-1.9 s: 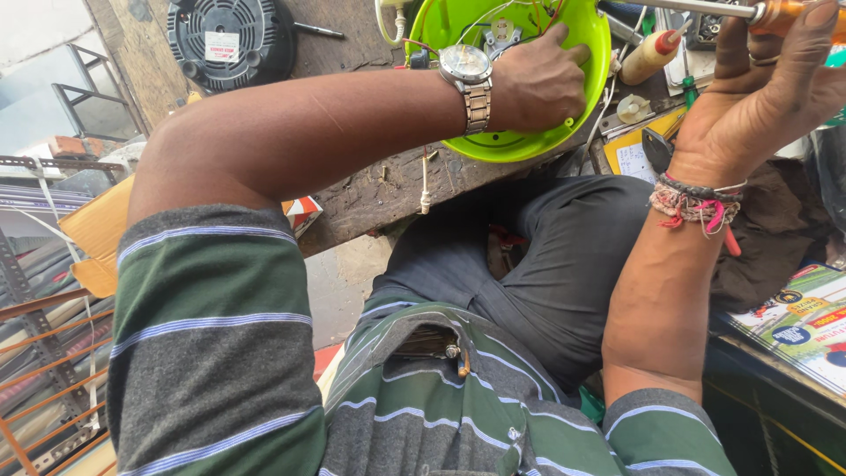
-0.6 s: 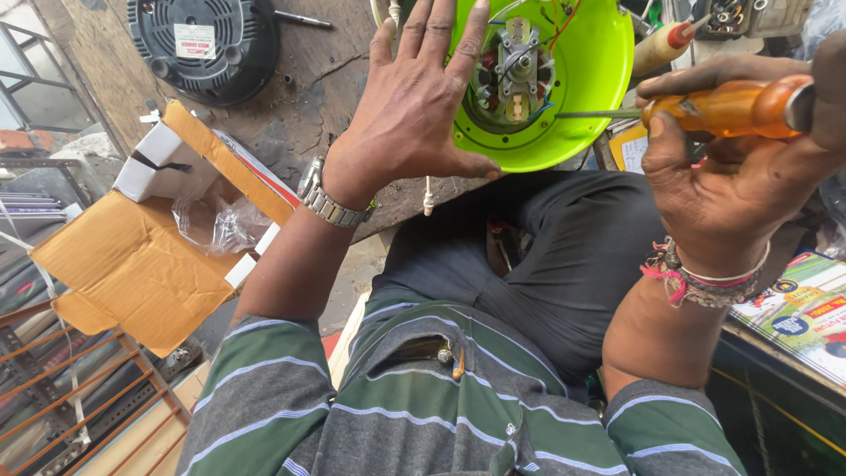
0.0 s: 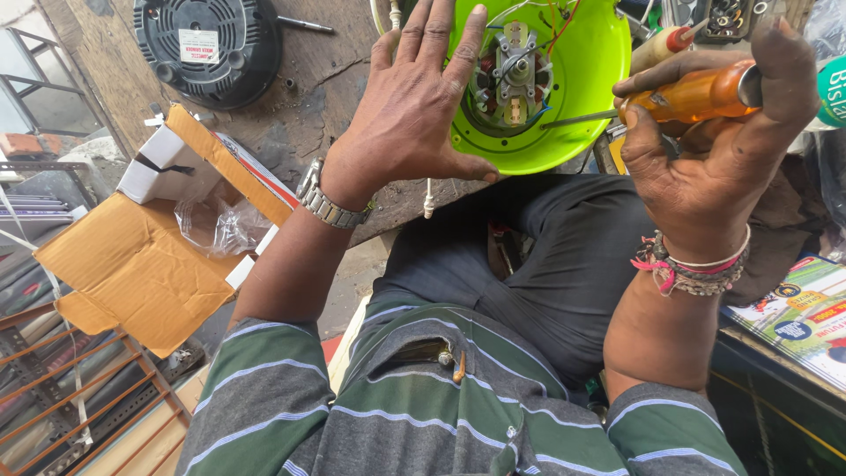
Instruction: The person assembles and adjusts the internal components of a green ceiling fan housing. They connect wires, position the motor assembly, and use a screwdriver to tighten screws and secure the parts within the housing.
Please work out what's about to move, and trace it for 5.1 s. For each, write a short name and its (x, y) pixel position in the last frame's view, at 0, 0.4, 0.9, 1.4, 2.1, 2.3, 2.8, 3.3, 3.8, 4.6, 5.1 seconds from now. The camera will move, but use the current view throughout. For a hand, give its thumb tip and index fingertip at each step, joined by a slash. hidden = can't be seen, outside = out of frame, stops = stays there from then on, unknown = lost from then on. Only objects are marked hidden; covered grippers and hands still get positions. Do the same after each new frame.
orange-handled screwdriver: (650, 104) (628, 117) (625, 119) (631, 128) (625, 136) (628, 118) (638, 117) (640, 108) (637, 113) (626, 109) (622, 121)
left hand: (487, 184)/(474, 6) (486, 184)/(470, 8) (486, 183)/(468, 8) (489, 186)/(468, 12) (490, 192)/(469, 15) (490, 191)/(468, 16) (491, 193)/(464, 17) (494, 190)/(463, 13) (494, 189)/(461, 9) stops
right hand: (628, 109)/(764, 52) (602, 123)/(682, 67) (587, 128)/(650, 57) (608, 134)/(646, 63) (606, 149)/(640, 76) (597, 131)/(653, 42) (618, 134)/(650, 65) (629, 122)/(650, 50) (613, 119)/(660, 44) (584, 120)/(639, 54) (609, 119)/(652, 79)

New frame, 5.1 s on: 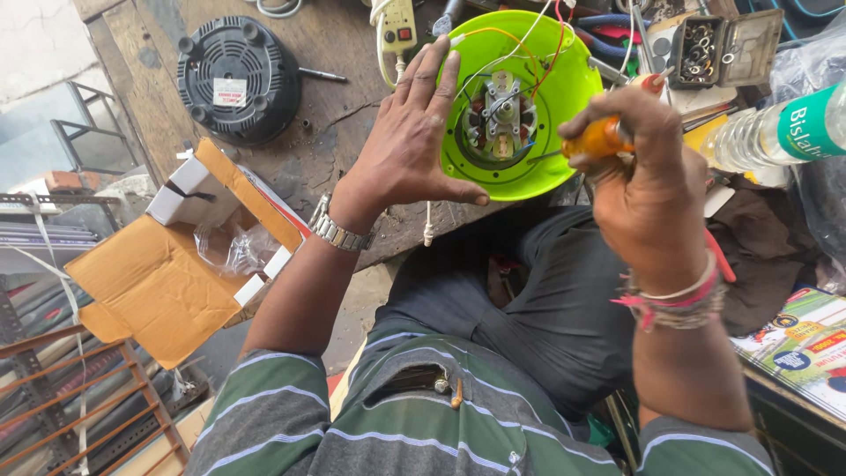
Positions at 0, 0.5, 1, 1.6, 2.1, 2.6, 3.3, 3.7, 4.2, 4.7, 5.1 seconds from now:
orange-handled screwdriver: (587, 143) (820, 72) hidden hidden hidden hidden hidden hidden hidden hidden hidden
left hand: (484, 207)/(449, 52) (473, 199)/(441, 53) (478, 203)/(449, 55) (450, 116)/(385, 54) (408, 107)/(426, 85) (402, 131)/(401, 115) (385, 215)/(382, 211) (440, 187)/(447, 163) (446, 64)/(448, 45) (436, 71)/(431, 73) (450, 89)/(447, 86)
right hand: (579, 142)/(607, 107) (744, 118)/(781, 98) (580, 106)/(563, 72) (626, 55)/(583, 53) (575, 65)/(533, 63) (623, 49)/(601, 29) (648, 58)/(649, 55) (478, 179)/(472, 154) (519, 117)/(523, 93) (509, 129)/(513, 100) (505, 136)/(505, 106)

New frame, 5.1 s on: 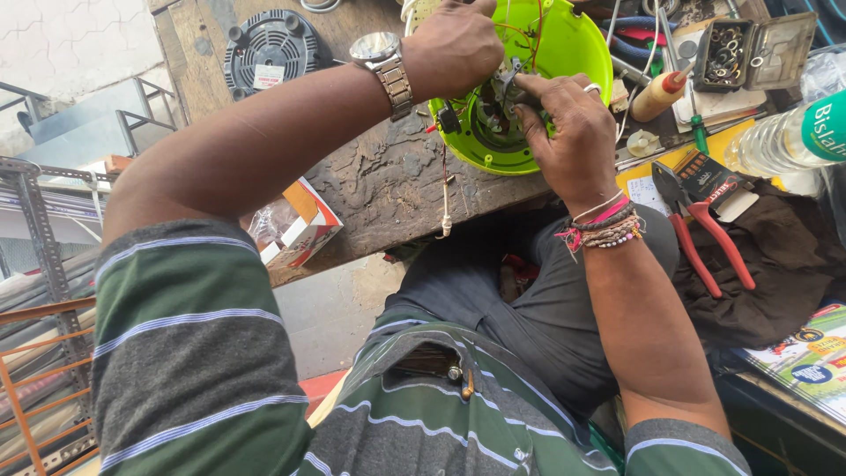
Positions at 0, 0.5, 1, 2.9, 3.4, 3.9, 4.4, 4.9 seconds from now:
white knotted power cord: (446, 223) (446, 223) (446, 223) hidden (553, 20) (555, 18) stops
left hand: (470, 70)/(467, 67) (527, 55)/(518, 48) (459, 77)/(453, 48) (548, 31)/(532, 11) (557, 40)/(545, 17) (544, 36)/(544, 32) (502, 97)/(504, 82) (489, 162)/(490, 147)
right hand: (518, 109)/(519, 77) (522, 92)/(538, 62) (546, 87)/(564, 65) (645, 14)/(633, 31) (653, 9)/(657, 16) unknown

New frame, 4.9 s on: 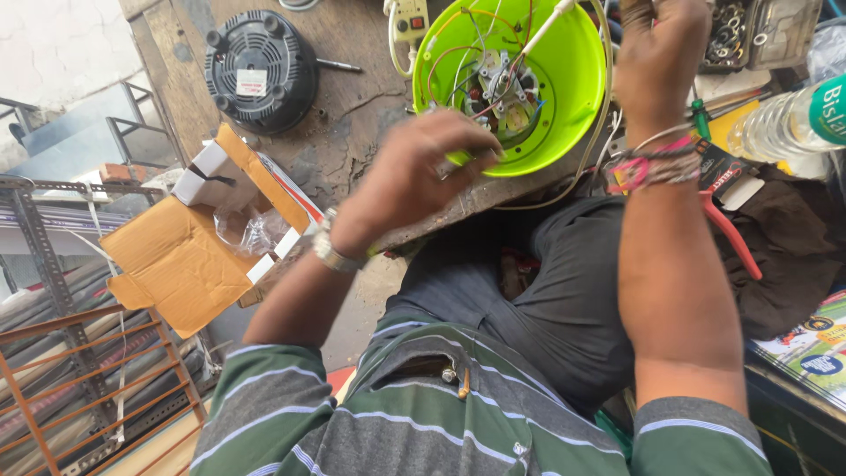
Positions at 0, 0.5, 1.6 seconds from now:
left hand: (493, 163)/(493, 149) (515, 182)/(517, 168) (499, 119)/(499, 101)
right hand: outside outside/(591, 7) (609, 5)/outside

